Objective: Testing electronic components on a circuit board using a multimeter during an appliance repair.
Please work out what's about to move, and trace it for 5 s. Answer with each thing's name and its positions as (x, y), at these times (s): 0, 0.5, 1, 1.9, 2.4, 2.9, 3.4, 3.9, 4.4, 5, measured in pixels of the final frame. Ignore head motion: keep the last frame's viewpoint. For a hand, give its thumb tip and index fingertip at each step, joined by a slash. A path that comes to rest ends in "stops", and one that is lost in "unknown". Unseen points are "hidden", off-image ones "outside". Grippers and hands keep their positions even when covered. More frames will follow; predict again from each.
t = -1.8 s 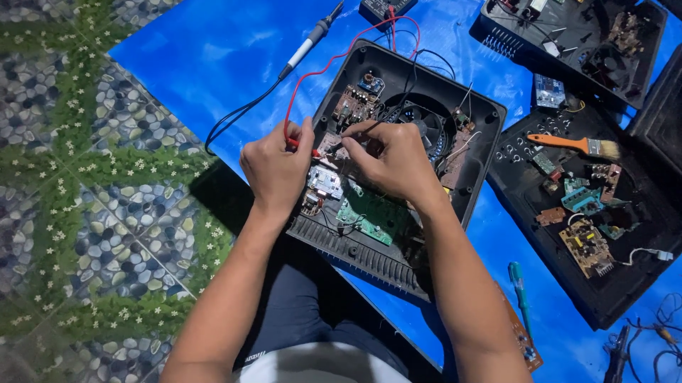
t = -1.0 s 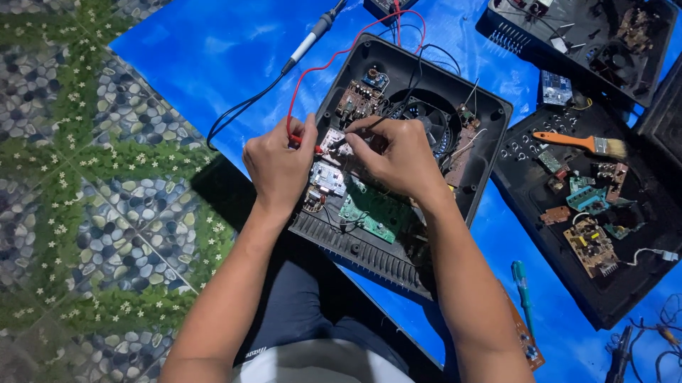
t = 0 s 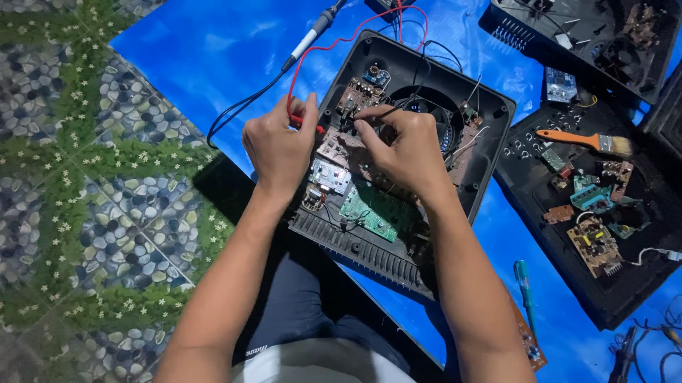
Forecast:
red multimeter probe: (307, 124) (308, 116) (310, 117) (309, 121) (312, 126) (310, 134) (309, 128) (320, 124) stops
left hand: (314, 94)/(301, 128) (318, 88)/(305, 119) (318, 90)/(304, 123) (316, 94)/(305, 129) (320, 100)/(307, 136) (320, 110)/(308, 142) (318, 101)/(306, 137) (329, 98)/(318, 126) stops

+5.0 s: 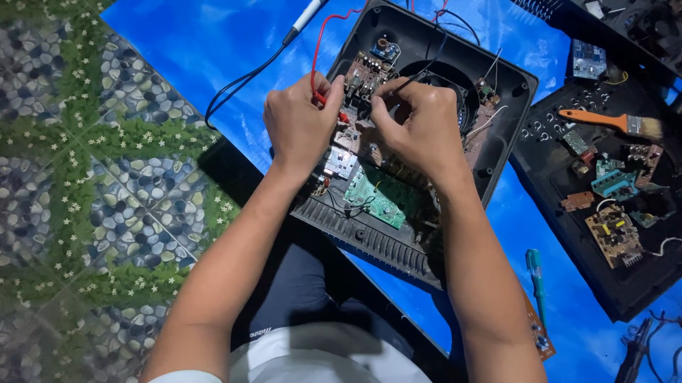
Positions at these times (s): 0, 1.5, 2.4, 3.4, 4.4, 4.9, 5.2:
left hand: (336, 78)/(326, 112) (347, 79)/(339, 99) (345, 86)/(339, 107) (345, 81)/(337, 103) (347, 85)/(339, 107) (336, 89)/(329, 111) (335, 90)/(326, 115)

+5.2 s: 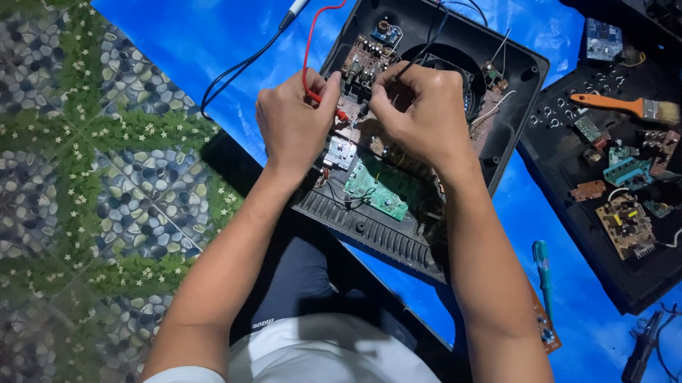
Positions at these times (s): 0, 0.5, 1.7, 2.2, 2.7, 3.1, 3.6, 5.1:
red multimeter probe: (325, 104) (325, 107) (318, 115) (318, 118) (316, 118) (320, 115) (333, 104) (341, 90)
black multimeter probe: (370, 103) (367, 107) (363, 109) (363, 109) (361, 110) (375, 95) stops
left hand: (334, 76)/(326, 103) (330, 77)/(323, 108) (326, 87)/(323, 114) (326, 89)/(316, 118) (324, 88)/(316, 116) (328, 85)/(323, 114) (342, 75)/(332, 103) (352, 63)/(340, 89)
right hand: (380, 92)/(377, 89) (376, 96)/(374, 95) (371, 99)/(371, 96) (370, 98)/(370, 96) (368, 98)/(368, 96) (385, 84)/(382, 81) (384, 85)/(384, 82) (390, 80)/(389, 78)

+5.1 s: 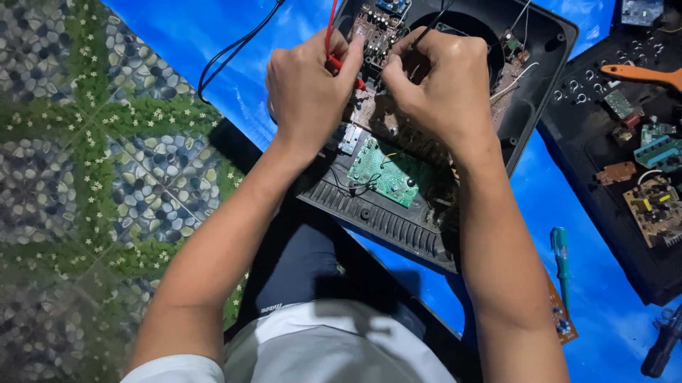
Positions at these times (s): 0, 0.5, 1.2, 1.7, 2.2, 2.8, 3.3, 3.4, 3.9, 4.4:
red multimeter probe: (343, 71) (341, 72) (337, 84) (338, 89) (341, 94) (340, 92) (342, 89) (344, 85) stops
black multimeter probe: (386, 73) (383, 75) (380, 80) (380, 82) (381, 82) (382, 81) (387, 76) (394, 62) (398, 57) (393, 53)
left hand: (355, 40)/(342, 71) (351, 41)/(339, 72) (350, 54)/(337, 85) (350, 61)/(339, 87) (353, 63)/(342, 91) (352, 62)/(341, 91) (357, 59)/(344, 88) (360, 55)/(342, 87) stops
right hand: (398, 59)/(397, 56) (395, 59)/(393, 57) (389, 65)/(387, 61) (388, 67)/(387, 63) (390, 68)/(388, 65) (391, 66)/(390, 64) (394, 64)/(391, 63) (395, 60)/(394, 61) (390, 66)/(397, 62) (380, 66)/(394, 67)

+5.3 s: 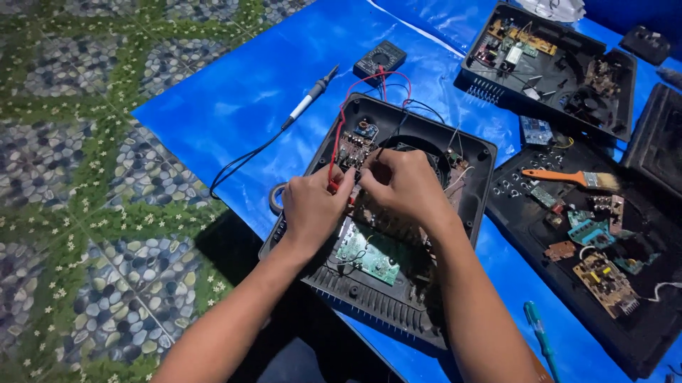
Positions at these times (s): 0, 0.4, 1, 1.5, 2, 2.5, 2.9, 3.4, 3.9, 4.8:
black multimeter probe: (368, 170) (367, 171) (366, 171) (367, 172) (370, 178) (369, 181) (372, 180) (374, 179) (368, 187) (377, 184)
right hand: (364, 173)/(369, 172) (365, 173)/(371, 175) (364, 174)/(370, 175) (366, 173)/(371, 173) (369, 180)/(372, 182) (367, 184)/(371, 187) (370, 182)/(372, 186) (374, 179)/(375, 182) (364, 186)/(368, 190) (373, 186)/(377, 188)

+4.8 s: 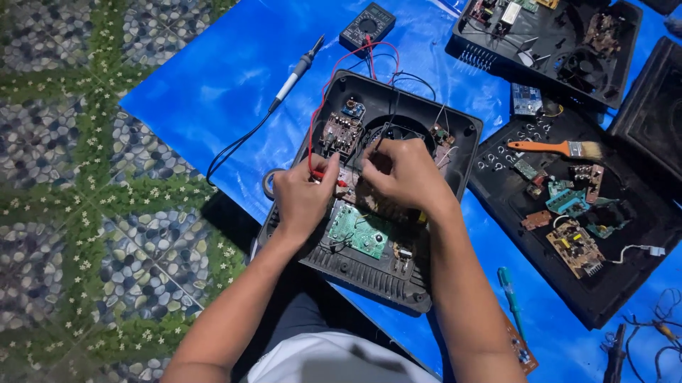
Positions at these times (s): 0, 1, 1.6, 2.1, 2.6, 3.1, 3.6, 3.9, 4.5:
red multimeter probe: (327, 179) (335, 182) (335, 186) (334, 185) (334, 187) (333, 187) (334, 183) (337, 169) (336, 171)
left hand: (337, 157)/(330, 181) (347, 162)/(334, 186) (351, 167)/(337, 186) (350, 166)/(336, 185) (348, 165)/(335, 189) (347, 167)/(335, 189) (346, 161)/(336, 183) (347, 149)/(338, 172) (346, 148)/(337, 171)
right hand: (363, 163)/(367, 163) (361, 171)/(362, 166) (360, 173)/(362, 170) (361, 173)/(366, 171) (358, 173)/(363, 172) (356, 175)/(363, 174) (366, 166)/(369, 164) (375, 157)/(375, 154) (378, 151)/(374, 150)

